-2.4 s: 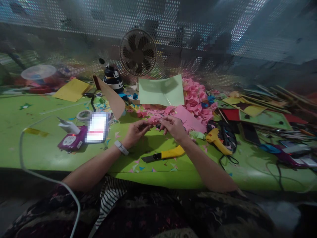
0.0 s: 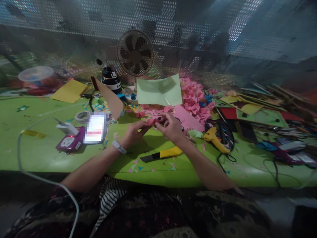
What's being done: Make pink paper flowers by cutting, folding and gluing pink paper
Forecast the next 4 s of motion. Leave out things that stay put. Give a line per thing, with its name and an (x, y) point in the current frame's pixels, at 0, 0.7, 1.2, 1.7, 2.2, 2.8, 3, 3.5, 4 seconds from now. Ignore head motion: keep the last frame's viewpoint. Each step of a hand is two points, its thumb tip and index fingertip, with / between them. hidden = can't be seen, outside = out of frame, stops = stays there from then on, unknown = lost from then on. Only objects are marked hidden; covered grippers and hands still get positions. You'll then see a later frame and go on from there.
small pink paper flower: (152, 122) (152, 121) (151, 116) (149, 121) (149, 119) (149, 122) (149, 124) (150, 120) (178, 94)
left hand: (151, 128)/(151, 127) (149, 126)/(151, 125) (144, 121)/(144, 116) (148, 124)/(146, 123) (145, 122)/(145, 115) (147, 126)/(149, 119) (148, 126)/(149, 124) (147, 124)/(147, 118) (147, 124)/(146, 120)
right hand: (156, 123)/(158, 116) (157, 122)/(156, 121) (159, 121)/(155, 113) (154, 124)/(154, 121) (154, 125)/(152, 122) (156, 124)/(150, 122) (155, 124)/(150, 123) (158, 121)/(153, 118) (187, 104)/(188, 95)

